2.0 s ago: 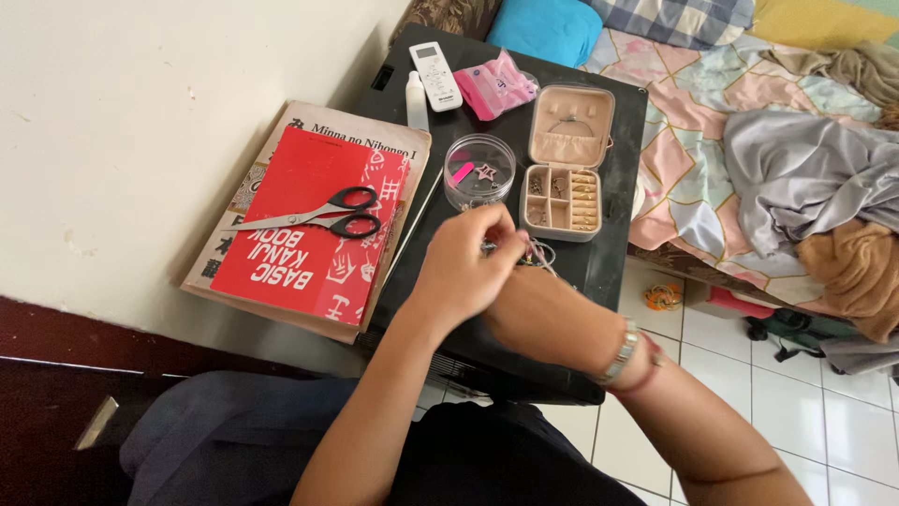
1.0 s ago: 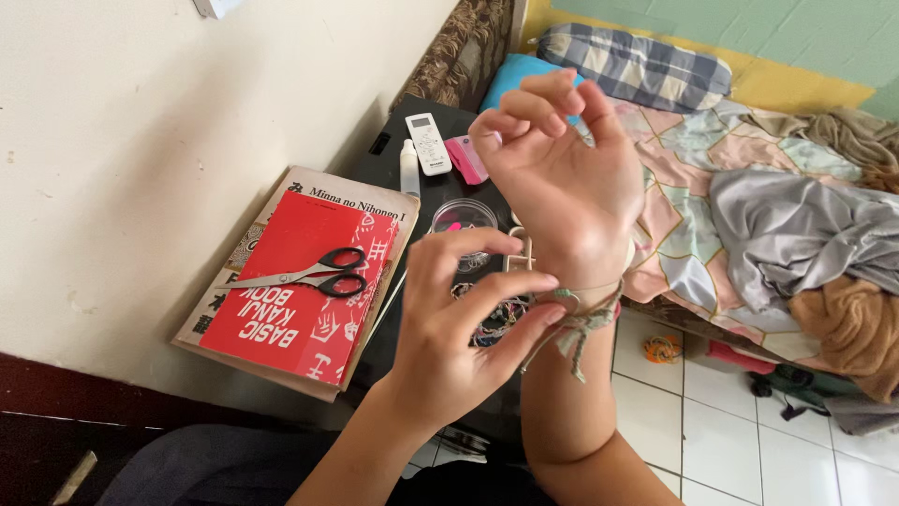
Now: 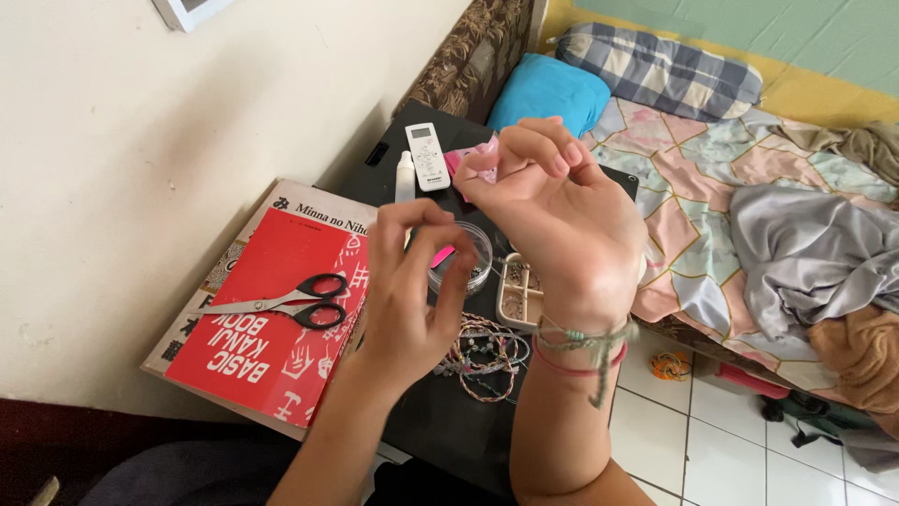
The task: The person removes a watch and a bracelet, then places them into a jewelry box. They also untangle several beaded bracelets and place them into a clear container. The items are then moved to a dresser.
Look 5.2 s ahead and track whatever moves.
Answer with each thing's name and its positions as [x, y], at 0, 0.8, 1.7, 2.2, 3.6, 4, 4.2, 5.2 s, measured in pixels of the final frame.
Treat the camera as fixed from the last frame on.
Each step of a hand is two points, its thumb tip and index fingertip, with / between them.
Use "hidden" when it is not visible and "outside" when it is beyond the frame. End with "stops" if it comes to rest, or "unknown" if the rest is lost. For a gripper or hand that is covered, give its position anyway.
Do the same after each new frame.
pale braided bracelet: [593, 342] [593, 342] [593, 342] [593, 342] [548, 288] [561, 299] [560, 300] [418, 237]
thin green cord bracelet: [562, 333] hidden [424, 219] [464, 281] hidden hidden hidden hidden
left hand: [467, 254]/[463, 248] [486, 191]/[521, 169] [429, 195]/[393, 195] [476, 269]/[476, 249] [468, 279]/[476, 270] [493, 298]/[479, 273] [498, 289]/[481, 270] [403, 158]/[406, 170]
right hand: [562, 141]/[577, 153] [540, 124]/[559, 146] [469, 281]/[413, 258] [658, 80]/[617, 90] [570, 74]/[587, 100] [631, 75]/[642, 92] [632, 75]/[645, 89] [456, 327]/[416, 252]

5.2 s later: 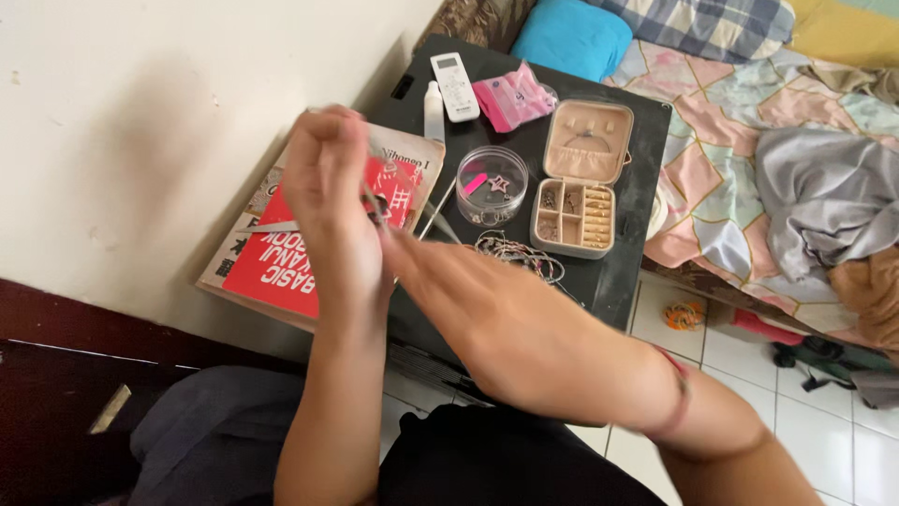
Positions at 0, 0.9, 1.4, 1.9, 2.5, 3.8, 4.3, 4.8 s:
red cord bracelet: [677, 394] [597, 265] hidden hidden hidden hidden [629, 354] hidden
pale braided bracelet: [407, 225] hidden hidden hidden hidden hidden hidden [515, 296]
left hand: [387, 136]/[392, 150] [576, 282]/[562, 271] [625, 310]/[617, 257] [570, 295]/[589, 226] [569, 350]/[603, 278] [618, 380]/[631, 312] [573, 407]/[604, 280] [681, 418]/[690, 344]
right hand: [453, 322]/[404, 243] [511, 88]/[526, 54] [443, 175]/[433, 149] [593, 277]/[587, 214] [460, 299]/[430, 268] [517, 395]/[475, 321] [582, 384]/[525, 339] [706, 420]/[691, 365]

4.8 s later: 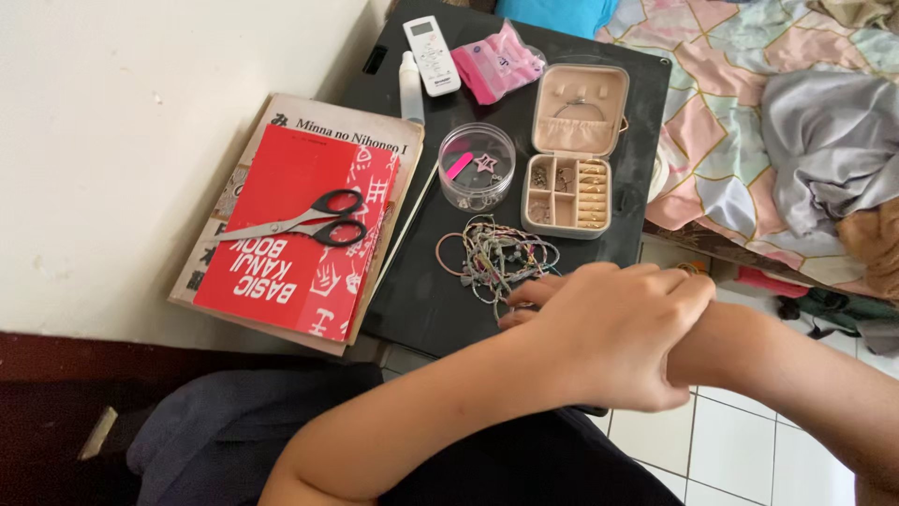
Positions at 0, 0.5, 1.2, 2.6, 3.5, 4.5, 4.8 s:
beige jewelry box: [573, 155] [573, 155] [573, 155] [573, 155] [620, 202] [610, 175] [640, 151]
red cord bracelet: hidden hidden [540, 276] [551, 298] hidden [523, 303] [523, 303]
left hand: [676, 387]/[681, 311] [630, 417]/[648, 321] [686, 491]/[688, 359] [569, 334]/[547, 283] [561, 321]/[557, 274] [494, 333]/[494, 311] [494, 339]/[496, 321]
right hand: [704, 376]/[686, 321] [634, 401]/[627, 402] [603, 454]/[558, 418] [697, 222]/[696, 206] [662, 193]/[681, 146] [673, 152]/[666, 121] [645, 179]/[643, 157]

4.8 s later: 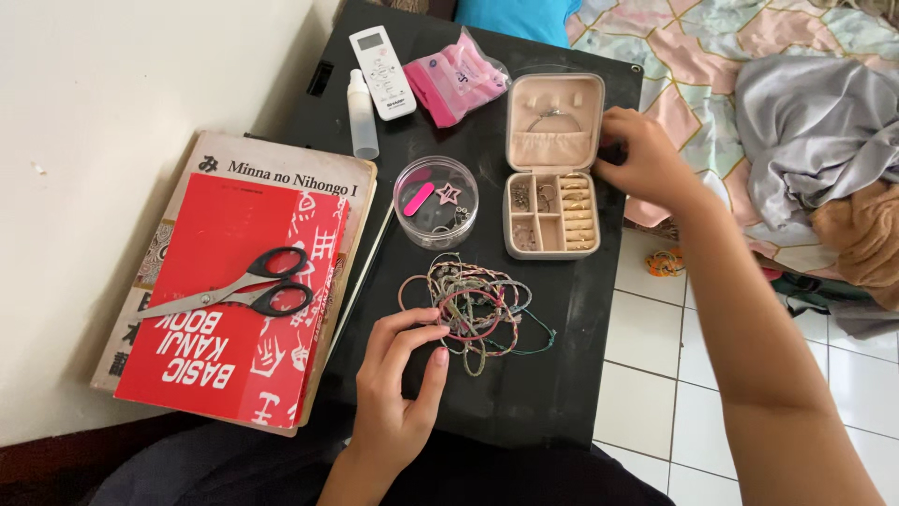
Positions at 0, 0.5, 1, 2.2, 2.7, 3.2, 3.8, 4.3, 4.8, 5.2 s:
rose gold watch: hidden [620, 126] [616, 231] [524, 214] [557, 307] [568, 254] [555, 247] [537, 256] [512, 224] [475, 197]
left hand: [443, 349]/[444, 330] [443, 324]/[442, 307] [590, 281]/[589, 264] [534, 244]/[538, 219] [535, 256]/[550, 235] [550, 273]/[556, 225] [543, 267]/[551, 220] [511, 252]/[516, 191] [496, 236]/[495, 177] [471, 215]/[449, 157]
right hand: [593, 161]/[589, 138] [650, 128]/[643, 124] [724, 188]/[697, 194] [535, 284]/[548, 255] [556, 281]/[556, 258] [564, 252]/[569, 237] [579, 245]/[566, 205] [551, 261]/[539, 207] [530, 264]/[543, 170] [528, 286]/[539, 260]

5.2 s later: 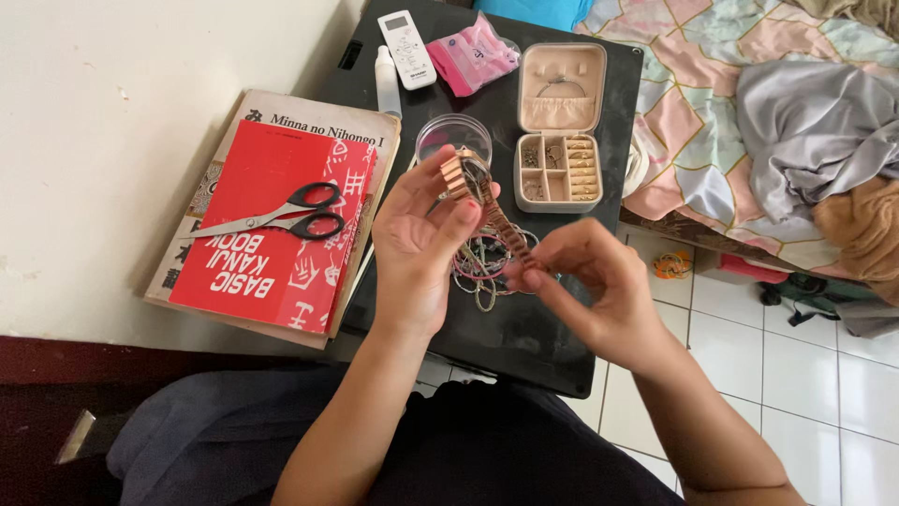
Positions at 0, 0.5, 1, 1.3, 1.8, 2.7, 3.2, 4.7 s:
rose gold watch: [478, 190] [546, 237] [563, 239] [543, 230] [536, 226] [525, 247] [508, 248] [532, 263]
left hand: [473, 206]/[453, 152] [542, 261]/[553, 217] [564, 271]/[559, 218] [548, 249]/[546, 199] [516, 234]/[540, 204] [513, 252]/[525, 231] [508, 265]/[513, 229] [505, 273]/[536, 228]
right hand: [531, 277]/[541, 251] [549, 282]/[549, 266] [569, 195]/[561, 206] [577, 232]/[567, 205] [560, 241]/[565, 205] [539, 266]/[537, 246] [526, 264]/[521, 241] [541, 296]/[548, 250]

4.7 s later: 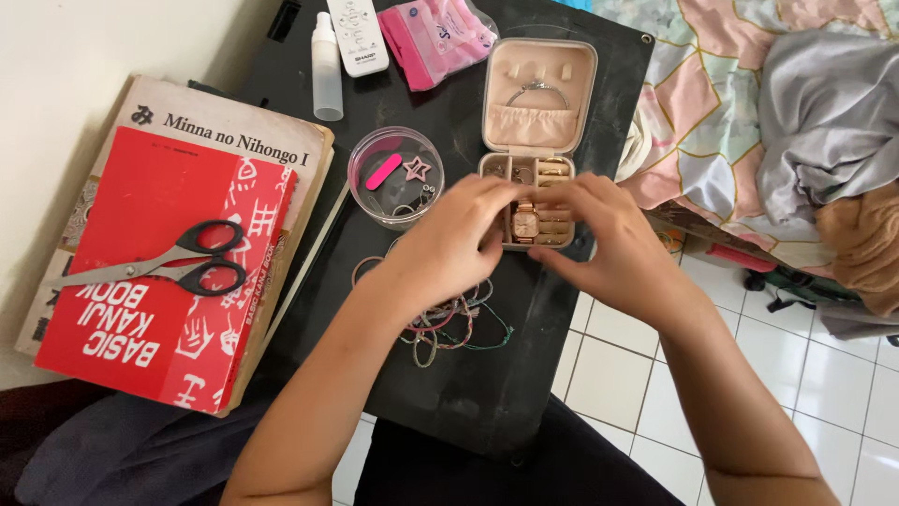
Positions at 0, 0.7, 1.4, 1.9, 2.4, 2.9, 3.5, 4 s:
rose gold watch: [525, 224] [537, 231] [558, 211] [545, 223] [543, 230] [545, 232] [570, 219] [597, 209]
left hand: [496, 238]/[528, 184] [504, 231]/[538, 181] [543, 248]/[531, 222] [524, 217]/[530, 205] [524, 228]/[539, 214] [533, 232]/[538, 221] [497, 232]/[506, 219] [429, 302]/[406, 336]
right hand: [537, 259]/[542, 207] [543, 253]/[526, 222] [554, 220]/[554, 197] [560, 242]/[554, 215] [547, 247]/[549, 206] [546, 251]/[546, 230] [600, 260]/[570, 219] [603, 309]/[626, 267]

